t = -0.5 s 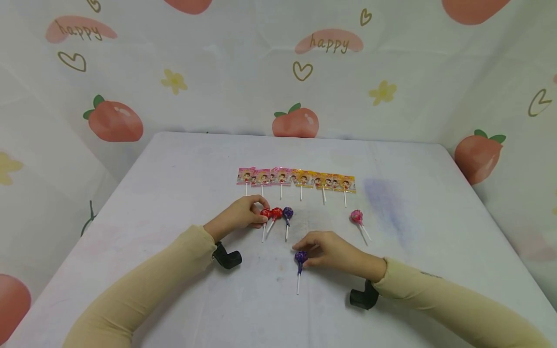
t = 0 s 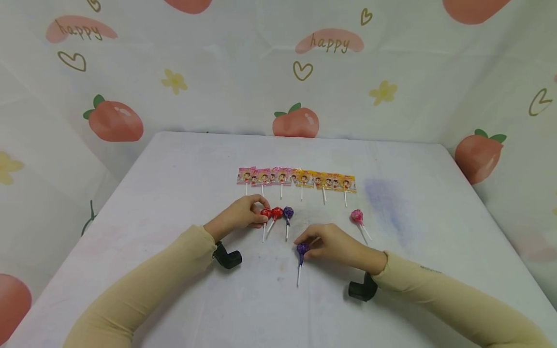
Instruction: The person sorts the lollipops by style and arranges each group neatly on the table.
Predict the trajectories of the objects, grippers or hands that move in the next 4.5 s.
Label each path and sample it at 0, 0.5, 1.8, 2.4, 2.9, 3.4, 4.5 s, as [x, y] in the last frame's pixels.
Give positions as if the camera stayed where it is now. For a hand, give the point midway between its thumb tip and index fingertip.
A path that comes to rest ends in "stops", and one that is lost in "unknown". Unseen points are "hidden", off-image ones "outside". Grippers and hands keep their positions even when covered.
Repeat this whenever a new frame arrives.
purple round lollipop: [301, 255] [302, 221] [301, 225] [298, 217] [296, 215] hidden [297, 215]
right hand: [297, 253] [300, 218] [299, 218] [296, 215] [293, 212] unknown

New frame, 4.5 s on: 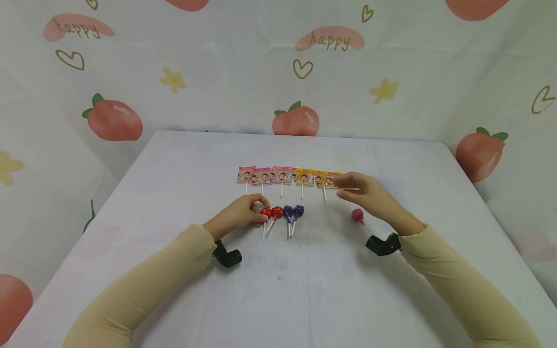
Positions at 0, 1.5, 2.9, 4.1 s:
pink round lollipop: [359, 218] [358, 218] [312, 210] [309, 212]
right hand: [334, 189] [352, 214] [307, 206] [304, 211]

